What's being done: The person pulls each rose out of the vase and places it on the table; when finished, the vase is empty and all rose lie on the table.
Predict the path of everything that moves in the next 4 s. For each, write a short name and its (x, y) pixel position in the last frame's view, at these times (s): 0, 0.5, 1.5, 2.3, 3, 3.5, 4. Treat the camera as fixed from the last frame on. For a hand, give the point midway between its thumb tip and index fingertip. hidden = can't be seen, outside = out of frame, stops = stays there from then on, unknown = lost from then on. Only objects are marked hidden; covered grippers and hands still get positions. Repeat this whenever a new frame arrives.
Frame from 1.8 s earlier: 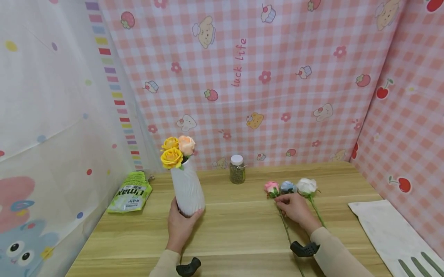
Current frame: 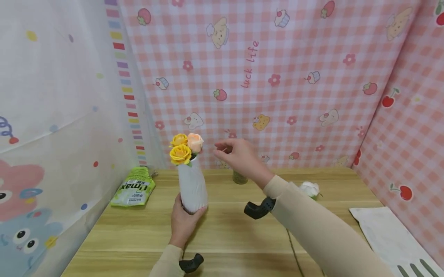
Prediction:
peach rose: (196, 143) (196, 143) (193, 143) (195, 141) (207, 128) (220, 123) (244, 116)
right hand: (213, 149) (193, 152) (189, 150) (191, 153) (198, 136) (208, 131) (225, 123)

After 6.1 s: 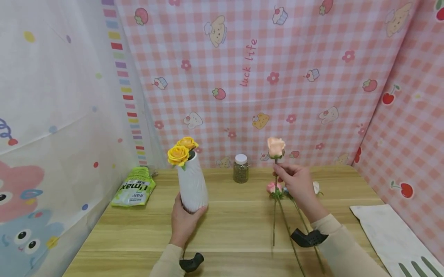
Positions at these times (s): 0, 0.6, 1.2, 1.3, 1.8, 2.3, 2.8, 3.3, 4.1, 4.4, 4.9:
peach rose: (276, 148) (263, 174) (260, 187) (260, 188) (258, 191) stops
right hand: (270, 165) (262, 186) (259, 198) (259, 199) (258, 202) (257, 202) (261, 198) (245, 178) (190, 160) (183, 160) (176, 151)

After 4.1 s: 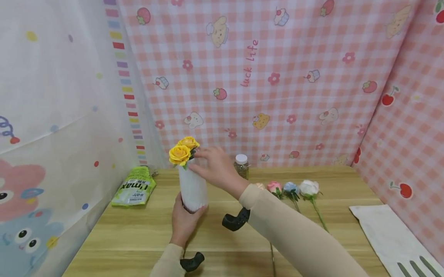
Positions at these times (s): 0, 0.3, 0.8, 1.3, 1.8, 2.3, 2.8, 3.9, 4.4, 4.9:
yellow rose: (179, 155) (179, 155) (174, 152) (180, 152) (193, 139) (198, 141) (202, 136) (236, 112) (300, 116) (310, 142)
right hand: (191, 160) (184, 160) (178, 151) (181, 154) (191, 146) (193, 150) (196, 145) (221, 122) (275, 124) (289, 149)

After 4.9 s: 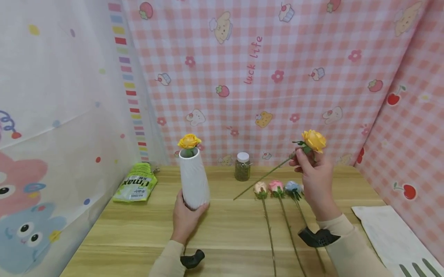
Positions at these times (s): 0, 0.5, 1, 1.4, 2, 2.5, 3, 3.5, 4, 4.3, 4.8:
yellow rose: (314, 142) (292, 152) (265, 157) (254, 168) (240, 183) (241, 189) stops
right hand: (292, 148) (280, 162) (262, 169) (252, 178) (238, 191) (237, 195) (237, 196) (238, 196) (245, 185) (249, 168) (241, 156)

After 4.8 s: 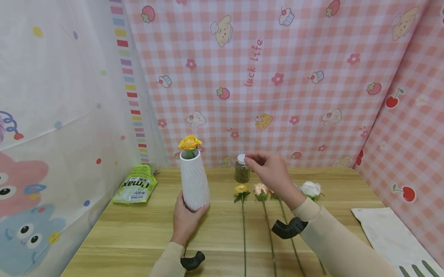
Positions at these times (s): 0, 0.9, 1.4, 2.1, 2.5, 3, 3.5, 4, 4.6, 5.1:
yellow rose: (190, 143) (190, 143) (191, 143) (186, 136) (193, 138) (198, 140) (199, 138) (199, 131) (218, 119) (244, 113)
right hand: (242, 158) (200, 145) (190, 147) (184, 139) (189, 145) (192, 150) (194, 149) (195, 142) (207, 131) (227, 124)

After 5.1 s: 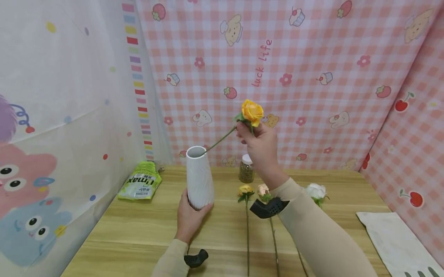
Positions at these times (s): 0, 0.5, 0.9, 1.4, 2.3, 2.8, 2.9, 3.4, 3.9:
yellow rose: (252, 113) (280, 112) (296, 121) (308, 134) (234, 161) (226, 179) (224, 181) (225, 190) (224, 192)
right hand: (236, 124) (259, 122) (272, 129) (285, 143) (235, 177) (222, 194) (222, 196) (221, 202) (221, 204)

